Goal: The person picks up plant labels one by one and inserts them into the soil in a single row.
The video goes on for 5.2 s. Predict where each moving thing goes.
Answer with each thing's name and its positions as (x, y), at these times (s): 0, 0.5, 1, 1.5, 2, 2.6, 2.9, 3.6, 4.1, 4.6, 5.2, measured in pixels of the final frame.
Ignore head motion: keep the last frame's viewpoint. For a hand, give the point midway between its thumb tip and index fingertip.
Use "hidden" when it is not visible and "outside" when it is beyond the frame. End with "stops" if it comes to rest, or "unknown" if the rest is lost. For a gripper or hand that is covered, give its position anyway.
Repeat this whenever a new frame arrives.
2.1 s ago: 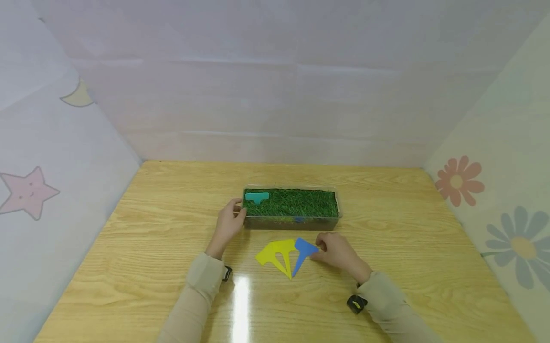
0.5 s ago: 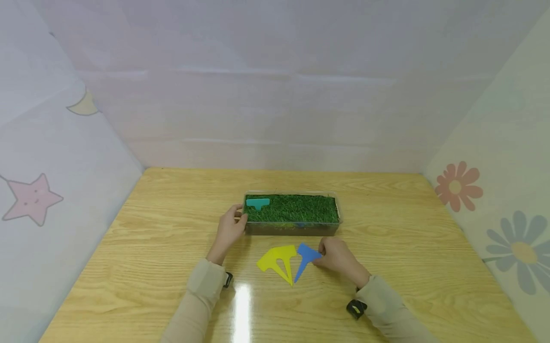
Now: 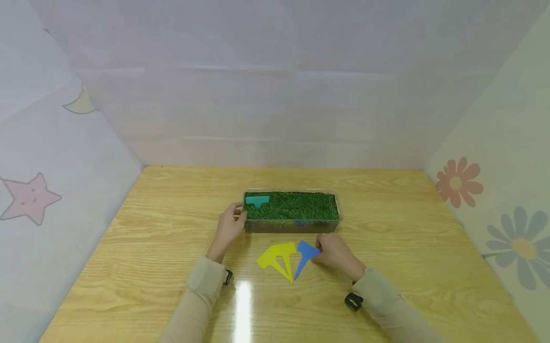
blue T-shaped plant label: (307, 254) (306, 254) (307, 253) (308, 251) (310, 248) (309, 246) (308, 241) (304, 239) (304, 234) (303, 226) (299, 212)
right hand: (321, 258) (320, 259) (321, 256) (323, 249) (324, 246) (322, 244) (322, 240) (318, 238) (318, 235) (318, 226) (313, 212)

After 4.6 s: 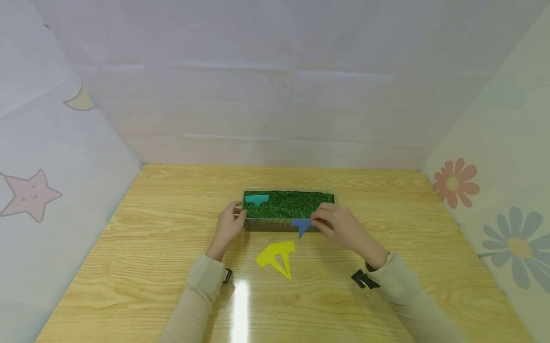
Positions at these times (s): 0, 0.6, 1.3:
blue T-shaped plant label: (302, 225) (299, 211) (289, 197)
right hand: (317, 225) (313, 211) (303, 196)

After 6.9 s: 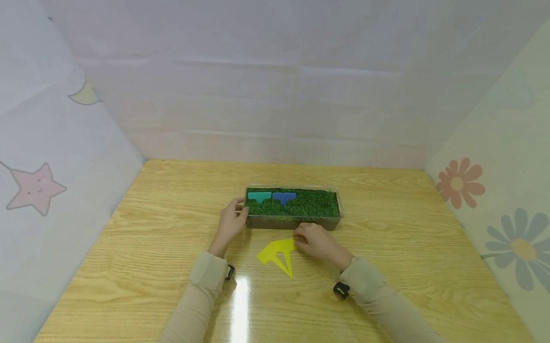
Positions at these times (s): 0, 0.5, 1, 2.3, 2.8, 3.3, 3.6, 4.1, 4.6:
yellow T-shaped plant label: (286, 249) (286, 249) (286, 249) (287, 250) (288, 250) (290, 247) (291, 244) (291, 242) (292, 238)
right hand: (298, 242) (297, 244) (296, 246) (298, 249) (300, 245) (301, 239) (303, 237) (302, 236) (303, 232)

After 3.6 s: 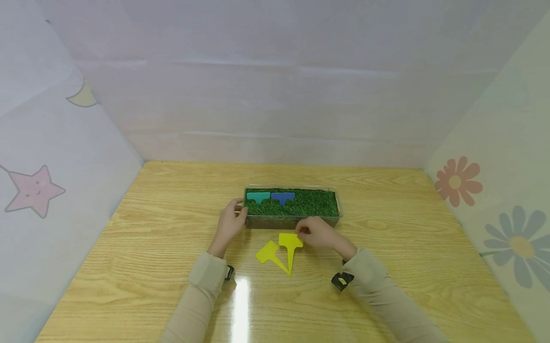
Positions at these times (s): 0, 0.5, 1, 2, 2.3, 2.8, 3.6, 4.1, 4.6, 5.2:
yellow T-shaped plant label: (290, 244) (290, 241) (291, 237) (295, 222) (297, 216) (303, 206) (309, 191) (308, 191) (309, 194) (307, 197)
right hand: (302, 237) (301, 235) (303, 232) (309, 219) (312, 212) (318, 203) (324, 188) (322, 188) (321, 192) (319, 194)

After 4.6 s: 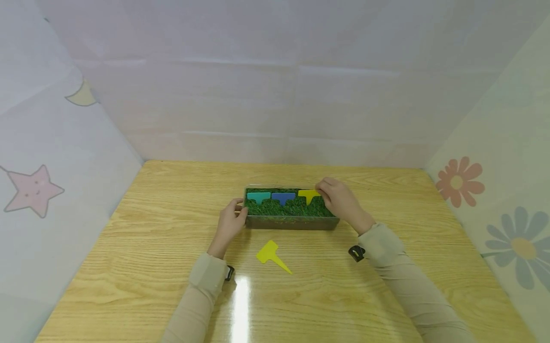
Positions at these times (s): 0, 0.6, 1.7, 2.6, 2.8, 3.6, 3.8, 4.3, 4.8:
right hand: (322, 192) (320, 194) (321, 194) (316, 210) (310, 218) (291, 235) (287, 238) (277, 246) (276, 249)

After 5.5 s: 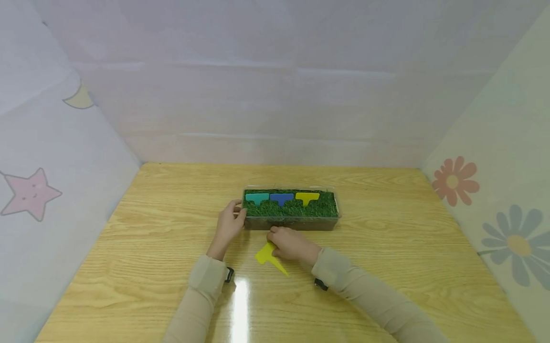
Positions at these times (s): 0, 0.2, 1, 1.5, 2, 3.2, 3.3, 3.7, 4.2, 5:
yellow T-shaped plant label: (267, 255) (268, 256) (267, 258) (267, 257) (270, 258) (277, 246) (277, 245) (282, 238) (294, 227) (324, 201)
right hand: (276, 251) (276, 252) (274, 254) (276, 253) (278, 248) (285, 237) (287, 237) (294, 232) (309, 222) (343, 198)

